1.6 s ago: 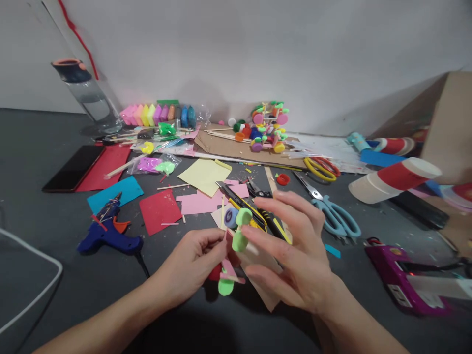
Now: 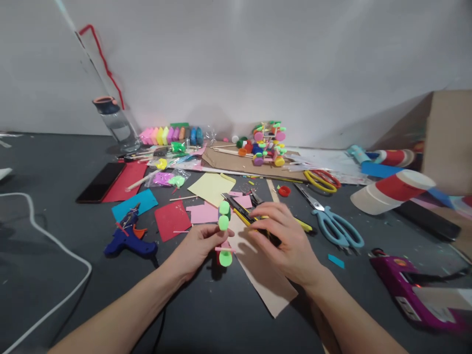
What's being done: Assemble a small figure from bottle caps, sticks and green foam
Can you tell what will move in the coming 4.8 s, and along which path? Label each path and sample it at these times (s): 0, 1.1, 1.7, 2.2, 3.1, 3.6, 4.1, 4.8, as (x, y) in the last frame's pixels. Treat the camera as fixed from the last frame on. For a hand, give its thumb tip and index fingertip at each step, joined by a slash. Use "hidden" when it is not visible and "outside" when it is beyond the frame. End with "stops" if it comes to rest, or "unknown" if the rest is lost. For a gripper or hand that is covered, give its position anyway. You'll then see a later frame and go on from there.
bottle-cap and stick figure with green foam: (224, 235) (226, 221) stops
small clear bag of yellow foam clay: (162, 164) (162, 164) (162, 164) (162, 164) (162, 163) (163, 163) (159, 161) (243, 256)
left hand: (237, 230)/(236, 235) (235, 246)/(232, 260) (163, 162)/(158, 154) unknown
right hand: (251, 231)/(249, 232) (239, 234)/(243, 227) (271, 211)/(266, 214) (273, 209)/(269, 212) (272, 208)/(268, 212) (272, 208)/(268, 211) (273, 207)/(269, 211) (249, 261)/(245, 264)

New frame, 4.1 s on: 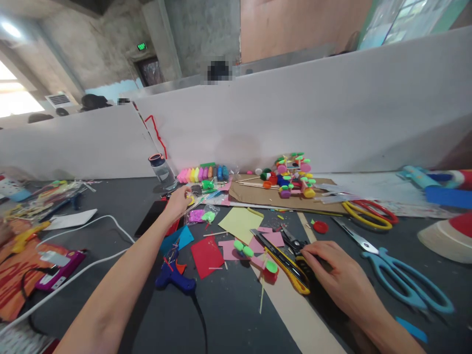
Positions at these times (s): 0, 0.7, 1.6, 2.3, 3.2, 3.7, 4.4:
small clear bag of yellow foam clay: (192, 200) (275, 310) (266, 304) (258, 316) (259, 315) (260, 320) (259, 308)
left hand: (195, 196)/(192, 191) (270, 310)/(266, 281) (248, 296)/(247, 289) (266, 326)/(253, 333) (265, 321)/(263, 335) (270, 332)/(257, 332) (264, 337)/(260, 342)
right hand: (303, 251)/(300, 254) (279, 316)/(277, 317) (285, 295)/(282, 308) (264, 330)/(265, 345) (260, 337)/(264, 344) (261, 333)/(268, 352) (257, 331)/(257, 324)

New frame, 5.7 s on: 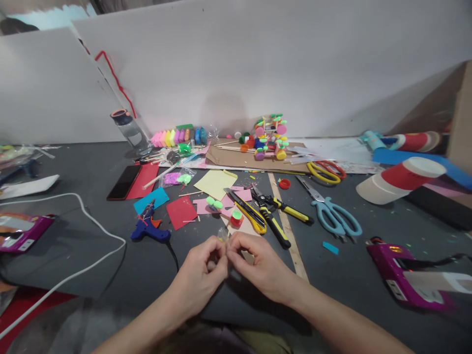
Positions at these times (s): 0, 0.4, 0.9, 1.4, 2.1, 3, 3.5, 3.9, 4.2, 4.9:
small clear bag of yellow foam clay: (223, 242) (223, 247) (226, 247) (221, 246) (223, 251) (224, 249) (223, 248) (223, 245) (204, 235) (169, 185)
small piece of yellow foam clay: hidden hidden hidden hidden hidden hidden hidden (238, 247) (254, 228) (252, 230)
left hand: (228, 256)/(224, 266) (226, 265)/(222, 278) (220, 252)/(215, 268) (220, 256)/(211, 268) (224, 235)/(227, 229) (229, 240)/(232, 227) (231, 243)/(234, 225) (230, 239)/(231, 225) (211, 232)/(210, 221) (179, 181)/(179, 177)
right hand: (222, 254)/(223, 254) (222, 262)/(229, 266) (221, 260)/(225, 255) (235, 253)/(224, 257) (232, 248)/(227, 252) (231, 248)/(225, 251) (233, 250)/(227, 252) (240, 247)/(240, 250) (253, 228)/(255, 235) (244, 229)/(243, 234)

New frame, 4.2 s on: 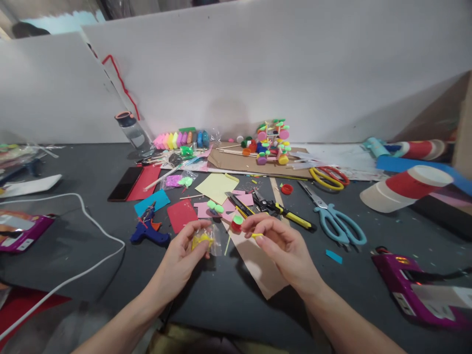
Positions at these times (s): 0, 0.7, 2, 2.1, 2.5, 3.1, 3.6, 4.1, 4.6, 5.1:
small clear bag of yellow foam clay: (204, 241) (171, 189) (161, 185) stops
small piece of yellow foam clay: (256, 235) (254, 237) (251, 241) (251, 241) (239, 239) (238, 240) (232, 236) (234, 239) (239, 242) (240, 240)
left hand: (211, 238)/(210, 226) (180, 185)/(181, 181) (266, 253)/(266, 249) (264, 248)/(262, 249) (241, 236)/(244, 248) (240, 236)/(234, 242) (241, 236)/(239, 242) (244, 245)/(232, 246) (244, 245)/(241, 248) (242, 235)/(241, 245)
right hand: (254, 236)/(256, 243) (245, 236)/(245, 241) (255, 234)/(245, 236) (254, 234)/(241, 235) (241, 241)/(231, 234) (243, 243)/(230, 229) (244, 244)/(228, 229) (245, 240)/(235, 226) (244, 241)/(238, 240) (244, 241)/(239, 239)

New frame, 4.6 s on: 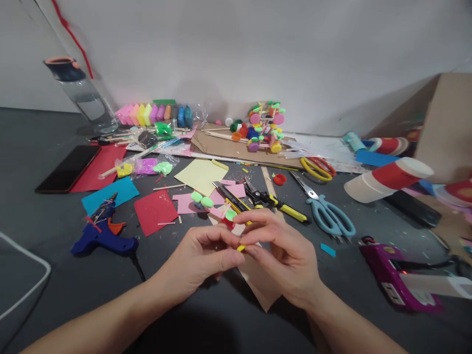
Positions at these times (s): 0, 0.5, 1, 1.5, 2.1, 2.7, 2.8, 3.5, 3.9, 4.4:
small piece of yellow foam clay: (240, 248) (241, 245) (240, 246) (246, 245) (240, 242) (240, 240) (239, 240) (239, 237) (239, 236) hidden
left hand: (250, 254)/(242, 255) (244, 238)/(241, 251) (245, 244)/(237, 254) (241, 238)/(238, 245) (247, 239)/(234, 249) (243, 236)/(238, 250) (243, 236)/(237, 247) (243, 238)/(237, 243) (242, 233)/(240, 241) (240, 233)/(233, 240)
right hand: (246, 246)/(240, 246) (245, 246)/(241, 245) (246, 248)/(243, 249) (257, 239)/(253, 244) (247, 245)/(236, 239) (245, 241)/(241, 241) (247, 242)/(238, 239) (242, 241)/(234, 238) (244, 238)/(234, 233) (243, 242)/(232, 233)

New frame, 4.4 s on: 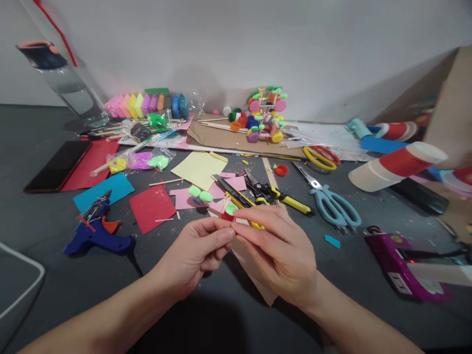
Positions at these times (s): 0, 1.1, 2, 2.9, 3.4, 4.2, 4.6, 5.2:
left hand: (240, 229)/(234, 236) (241, 224)/(236, 241) (243, 225)/(244, 238) (242, 226)/(241, 235) (242, 228)/(230, 240) (237, 226)/(232, 235) (229, 226)/(232, 216) (226, 215)/(223, 207)
right hand: (245, 238)/(232, 229) (244, 235)/(237, 231) (248, 225)/(251, 228) (242, 231)/(238, 231) (244, 233)/(236, 231) (261, 202)/(259, 209) (257, 208)/(256, 217) (248, 218)/(247, 225)

